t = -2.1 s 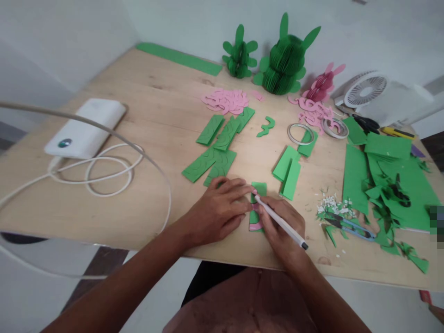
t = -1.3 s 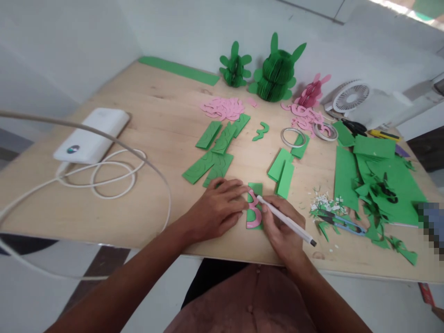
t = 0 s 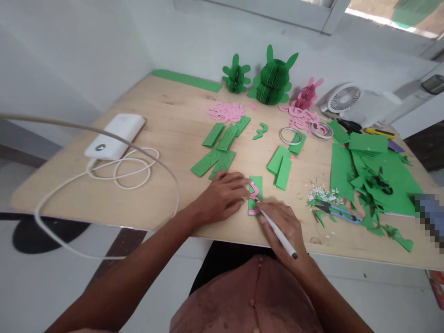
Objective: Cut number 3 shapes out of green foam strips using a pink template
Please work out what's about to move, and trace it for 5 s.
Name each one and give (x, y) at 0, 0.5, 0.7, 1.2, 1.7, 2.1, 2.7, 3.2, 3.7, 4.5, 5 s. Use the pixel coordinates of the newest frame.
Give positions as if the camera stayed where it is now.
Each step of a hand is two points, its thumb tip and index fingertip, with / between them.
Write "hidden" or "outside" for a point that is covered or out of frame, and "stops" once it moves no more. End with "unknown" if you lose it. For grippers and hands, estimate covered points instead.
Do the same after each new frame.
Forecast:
white marker pen: (277, 231) (282, 209) (282, 209) (279, 209) (280, 209) stops
left hand: (241, 200)/(250, 200) (241, 200)/(250, 199) (241, 199)/(250, 199) (241, 199)/(250, 198) (246, 209)/(252, 198) (244, 204)/(251, 199) unknown
right hand: (263, 217)/(254, 208) (264, 203)/(262, 202) (263, 203)/(261, 203) (261, 203)/(259, 203) stops

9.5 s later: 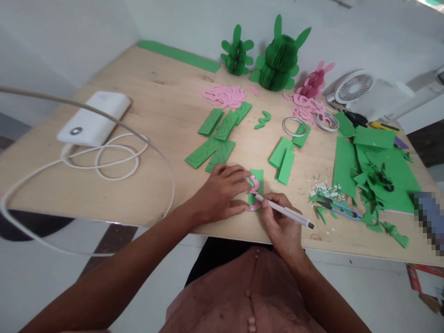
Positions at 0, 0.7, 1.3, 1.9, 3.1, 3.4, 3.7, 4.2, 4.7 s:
right hand: (265, 202)/(262, 201) (267, 202)/(265, 203) (268, 203)/(266, 204) (269, 203)/(268, 206) (271, 205)/(268, 209) (271, 205)/(269, 210) (271, 205)/(269, 211) (270, 206)/(267, 211) (267, 206)/(265, 211)

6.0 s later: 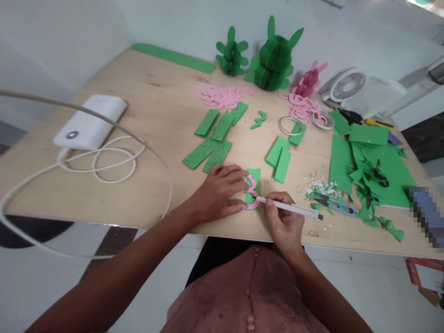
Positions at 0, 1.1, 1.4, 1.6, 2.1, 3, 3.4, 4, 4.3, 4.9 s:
white marker pen: (288, 207) (285, 208) (285, 208) (284, 208) (282, 207) (279, 206) (288, 208) (292, 210) (307, 223) (312, 222)
pink number 3 template: (252, 191) (252, 191) (252, 191) (252, 191) (254, 194) (240, 207) (233, 207) (246, 220) stops
green foam strip: (253, 189) (253, 189) (253, 189) (253, 189) (253, 189) (253, 189) (255, 192) (243, 157) stops
left hand: (245, 204)/(248, 193) (245, 204)/(250, 191) (245, 204)/(252, 186) (245, 203)/(251, 186) (248, 204)/(257, 190) (236, 223)/(243, 211) (251, 222)/(257, 210) (236, 172)/(244, 171) (261, 186)/(267, 182) (279, 181)/(276, 184)
right hand: (268, 199)/(266, 203) (269, 197)/(263, 189) (270, 197)/(263, 188) (270, 197)/(263, 187) (269, 198)/(261, 188) (268, 199)/(261, 189) (276, 199)/(268, 188) (280, 200)/(273, 187) (297, 204)/(294, 189) (306, 206)/(302, 189)

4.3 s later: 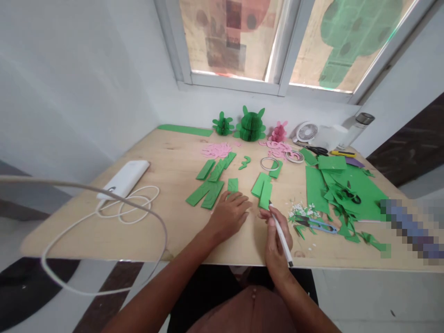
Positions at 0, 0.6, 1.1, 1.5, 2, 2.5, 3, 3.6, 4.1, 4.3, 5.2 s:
white marker pen: (282, 236) (286, 235) (300, 234) (297, 226) (272, 217) (263, 230) (261, 235) stops
pink number 3 template: (221, 225) (221, 225) (221, 225) (221, 225) (221, 225) (221, 225) (224, 227) (226, 227) (227, 224) (226, 223) (229, 217)
green foam strip: (265, 195) (267, 193) (271, 195) (273, 203) (254, 214) (250, 217) stops
left hand: (246, 212)/(252, 208) (263, 207)/(262, 210) (259, 200)/(262, 200) (266, 218)/(262, 220) (237, 242)/(238, 233) (213, 230)/(216, 225) (217, 228)/(218, 228) (217, 226)/(217, 228) (214, 225)/(215, 231) (212, 225)/(214, 233) (220, 222)/(218, 226)
right hand: (271, 221)/(269, 209) (277, 221)/(275, 209) (290, 219)/(289, 208) (285, 213)/(292, 201) (260, 214)/(262, 201) (258, 227)/(252, 216) (258, 233)/(250, 221) stops

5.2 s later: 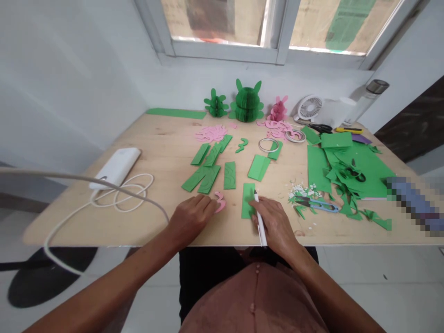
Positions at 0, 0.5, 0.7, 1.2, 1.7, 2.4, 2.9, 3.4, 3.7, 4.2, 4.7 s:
pink number 3 template: (219, 201) (248, 195) (250, 201) (249, 198) (246, 198) (244, 197) stops
left hand: (217, 206)/(215, 210) (246, 202)/(243, 205) (244, 204)/(243, 206) (242, 211)/(246, 209) stops

